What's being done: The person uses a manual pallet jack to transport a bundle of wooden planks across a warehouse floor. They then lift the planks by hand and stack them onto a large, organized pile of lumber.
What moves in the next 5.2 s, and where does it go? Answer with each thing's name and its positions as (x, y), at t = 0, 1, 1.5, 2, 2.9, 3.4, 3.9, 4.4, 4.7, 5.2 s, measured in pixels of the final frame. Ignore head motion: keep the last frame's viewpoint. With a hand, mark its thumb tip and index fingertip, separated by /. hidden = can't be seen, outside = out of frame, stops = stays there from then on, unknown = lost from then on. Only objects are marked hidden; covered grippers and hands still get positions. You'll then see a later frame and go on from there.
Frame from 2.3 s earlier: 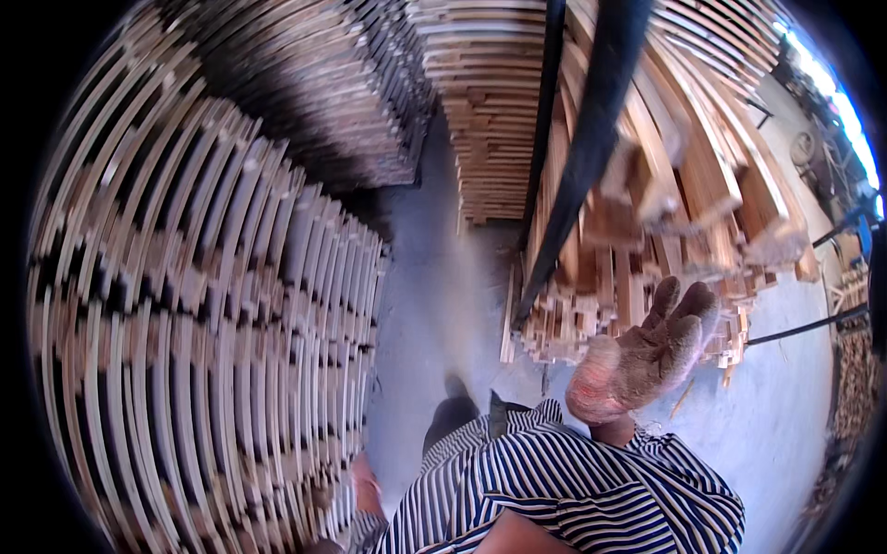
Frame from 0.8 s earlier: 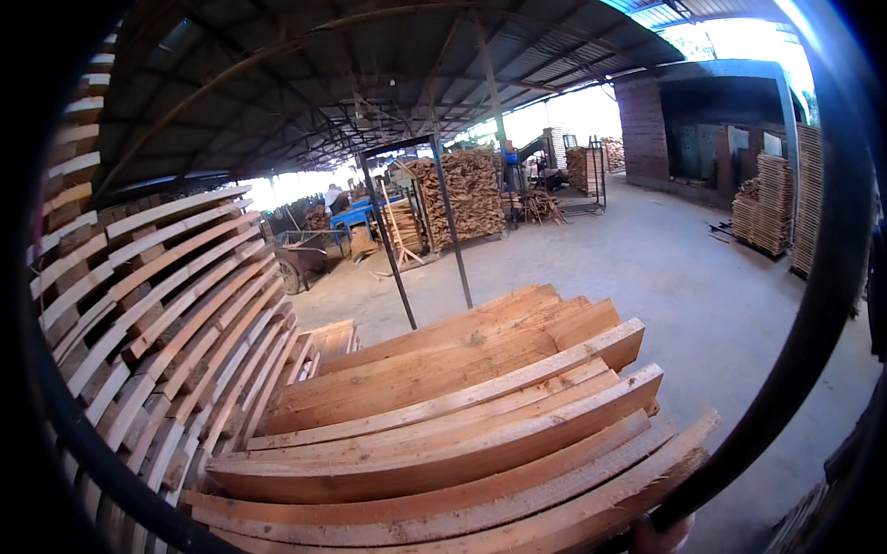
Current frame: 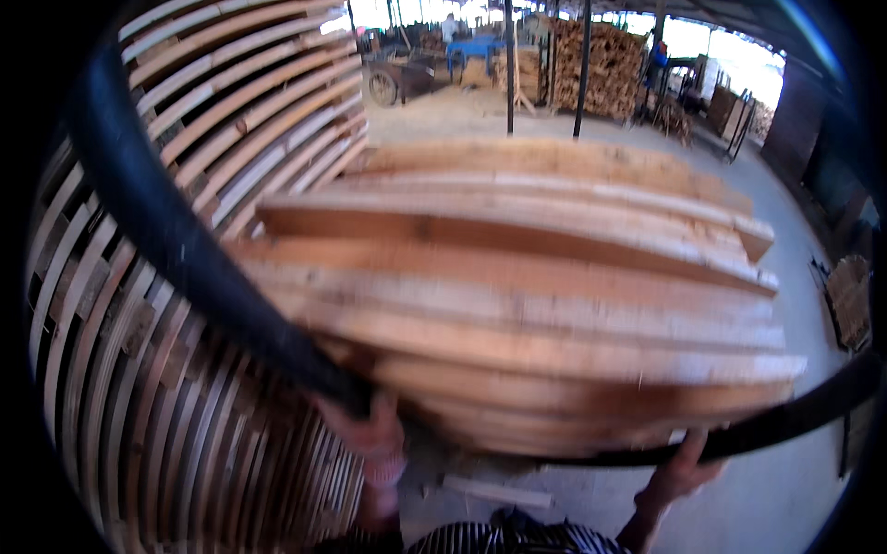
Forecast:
black metal cart loaded with planks: (513, 305) (491, 288) (525, 285) (519, 283) (512, 283) (556, 239) (665, 195) (527, 205) stops
left hand: (374, 393)/(313, 368) (300, 173)/(327, 161) (442, 190)/(400, 162) (444, 189)/(399, 161) (440, 183)/(392, 158) (427, 191)/(401, 170) (403, 196)/(366, 185) (374, 264)/(339, 265) (513, 348)/(490, 354) (633, 262)/(623, 269)
right hand: (700, 423)/(724, 423) (617, 199)/(640, 191) (652, 223)/(672, 214) (652, 224)/(672, 216) (653, 220)/(680, 216) (620, 225)/(670, 212) (607, 240)/(643, 212) (669, 254)/(668, 225) (690, 309)/(687, 306) (712, 293)/(713, 299)

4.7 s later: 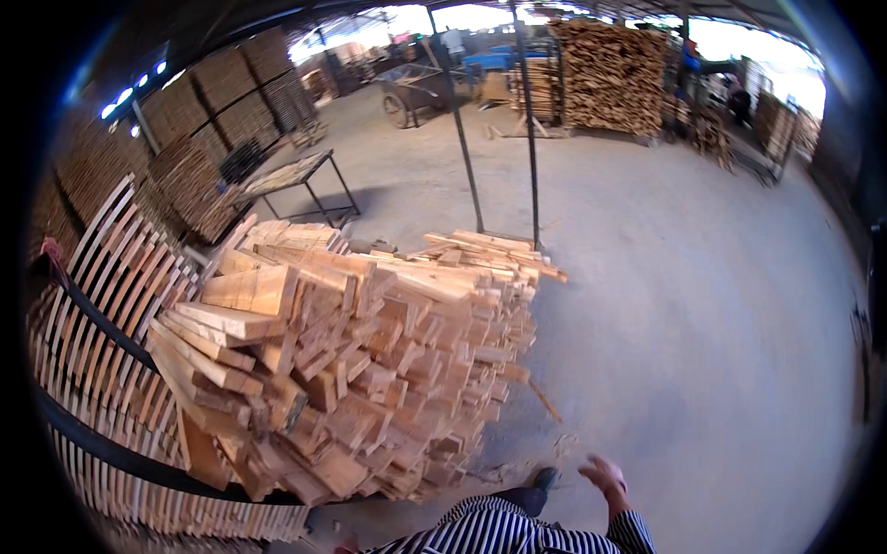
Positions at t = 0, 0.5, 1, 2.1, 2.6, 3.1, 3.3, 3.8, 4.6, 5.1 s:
left hand: (323, 476)/(309, 473) (519, 397)/(511, 399) (566, 332)/(559, 348) (533, 198)/(535, 211) (536, 196)/(541, 199) (472, 178)/(491, 190) (459, 158)/(474, 165) (475, 160)/(488, 165) (473, 162)/(483, 163) (458, 238)/(463, 245)
right hand: (582, 471)/(590, 458) (665, 421)/(665, 429) (670, 270)/(675, 273) (575, 175)/(577, 173) (510, 154)/(514, 157) (446, 166)/(446, 171) (444, 163)/(444, 169) (394, 169)/(394, 176) (399, 199)/(400, 207) (426, 257)/(434, 261)

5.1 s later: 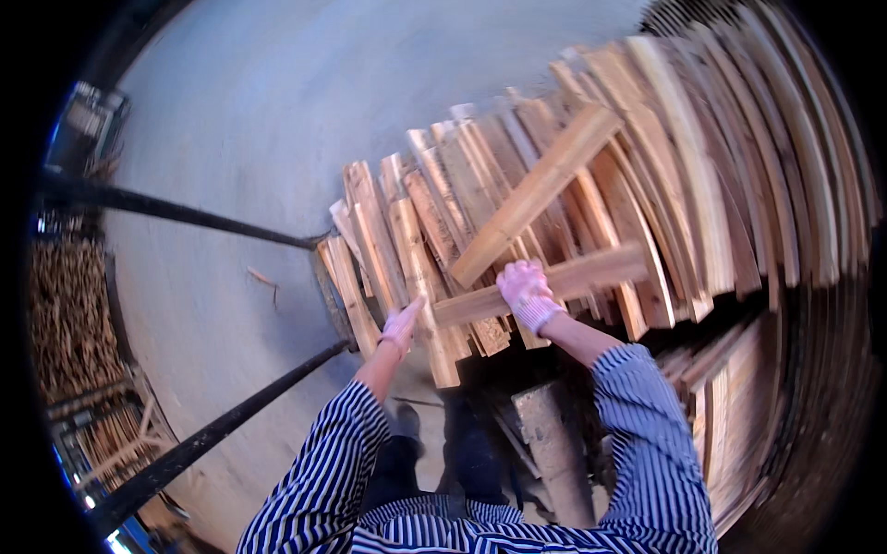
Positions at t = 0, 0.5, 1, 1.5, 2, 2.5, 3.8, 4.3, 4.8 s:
bundle of wooden planks: (541, 284) (523, 186) (495, 224) (416, 273) (468, 278) (403, 296) (751, 389) (799, 378) (766, 458)
left hand: (424, 296)/(409, 306) (403, 299)/(401, 295) (366, 328)/(364, 323) (458, 354)/(430, 328) (395, 287)/(367, 295) (394, 326)/(392, 318) (651, 416)/(663, 384) (763, 395)/(774, 387) (764, 456)/(775, 432)
right hand: (519, 292)/(510, 277) (531, 189)/(492, 174) (506, 239)/(507, 208) (447, 270)/(442, 274) (487, 303)/(483, 307) (428, 323)/(441, 304) (658, 516)/(729, 479) (758, 410)/(782, 408) (761, 444)/(763, 427)

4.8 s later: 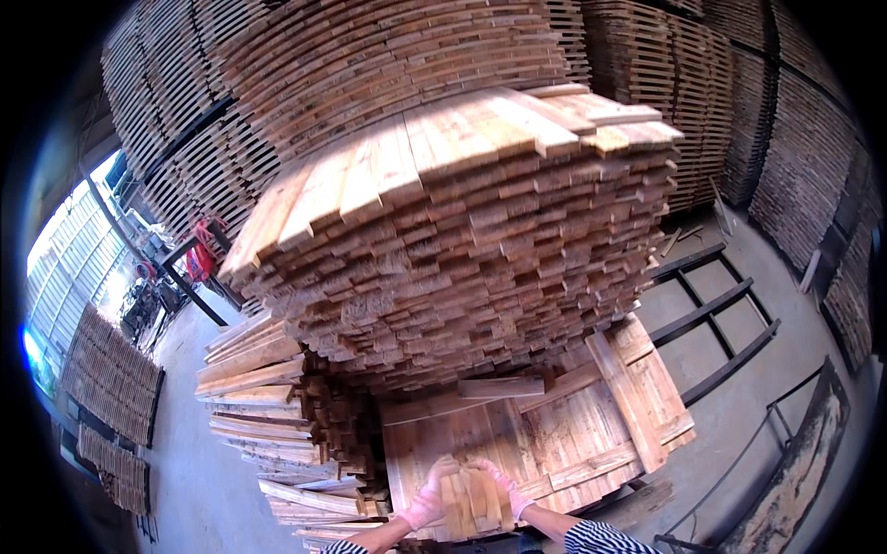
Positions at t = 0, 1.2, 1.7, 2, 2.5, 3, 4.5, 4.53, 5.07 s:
bundle of wooden planks: (471, 499) (462, 150) (457, 155) (480, 134) (530, 97) (531, 97) (533, 101) (533, 102) (545, 97)
left hand: (476, 492)/(464, 462) (413, 147)/(444, 155) (414, 125)/(443, 139) (440, 106)/(462, 123) (504, 85)/(519, 112) (510, 87)/(529, 110) (516, 78)/(530, 95) (513, 78)/(528, 97) (518, 76)/(540, 98)
right hand: (468, 490)/(470, 462) (438, 123)/(458, 114) (502, 74)/(510, 81) (550, 104)/(555, 106) (535, 73)/(549, 82) (531, 64)/(546, 82) (576, 103)/(585, 102) (582, 100)/(590, 100) (543, 74)/(558, 86)

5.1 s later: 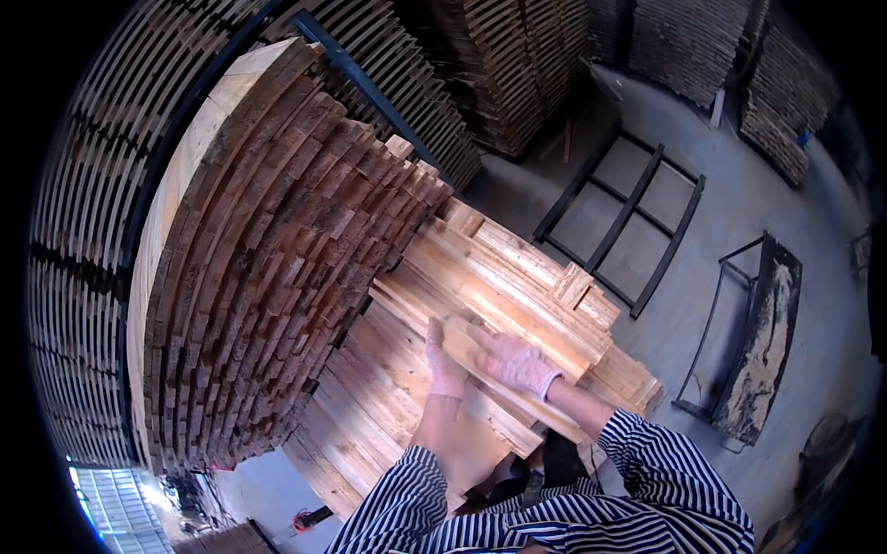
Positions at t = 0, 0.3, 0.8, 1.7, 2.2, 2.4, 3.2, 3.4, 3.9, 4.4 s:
bundle of wooden planks: (485, 367) (498, 350) hidden hidden hidden hidden hidden hidden hidden hidden
narrow wooden plank: hidden hidden (483, 336) (333, 426) (335, 419) (314, 454) (145, 465) (168, 485) (332, 461) (333, 447)
left hand: (429, 318)/(457, 310) (438, 309)/(465, 298) (452, 305)/(469, 298) outside (340, 516)/(322, 512) (366, 492)/(332, 485) (366, 493)/(331, 484) (366, 495)/(331, 482) (349, 531)/(349, 529) (357, 495)/(375, 504)
right hand: (473, 353)/(479, 315) (511, 312)/(512, 275) (517, 260)/(513, 235) (345, 428)/(324, 416) (345, 423)/(322, 407) (328, 461)/(301, 439) (149, 467)/(147, 469) (174, 488)/(169, 486) (342, 474)/(325, 445) (360, 470)/(332, 442)

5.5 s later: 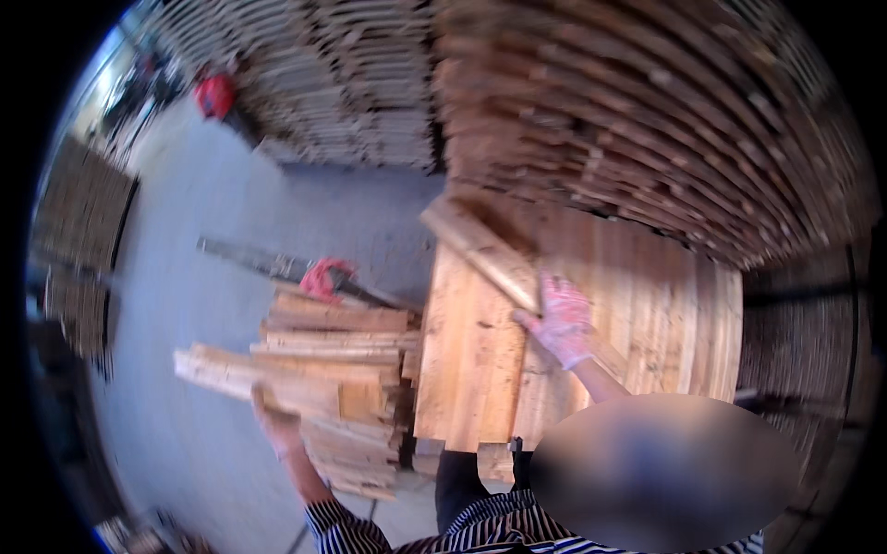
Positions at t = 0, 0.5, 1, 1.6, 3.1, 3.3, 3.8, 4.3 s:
narrow wooden plank: (527, 284) (519, 246) (726, 199) (694, 150) (685, 392) (688, 396) (708, 369) (692, 158)
light wooden plank: (284, 385) (232, 310) (620, 128) (660, 123) (520, 396) (537, 397) (546, 368) (592, 243)
light wooden plank: hidden hidden (736, 179) (732, 161) (767, 255) stops
left hand: (251, 395)/(263, 378) (344, 355)/(316, 298) (658, 250)/(617, 208) (676, 224)/(651, 185) (505, 426)/(509, 381) (513, 422)/(517, 379) (528, 403)/(524, 346) (614, 320)/(578, 261)
right hand: (517, 312)/(541, 271) (547, 402)/(581, 250) (673, 348)/(711, 271) (667, 232)/(680, 195) (694, 402)/(693, 377) (696, 404)/(695, 378) (711, 390)/(719, 355) (663, 228)/(692, 196)

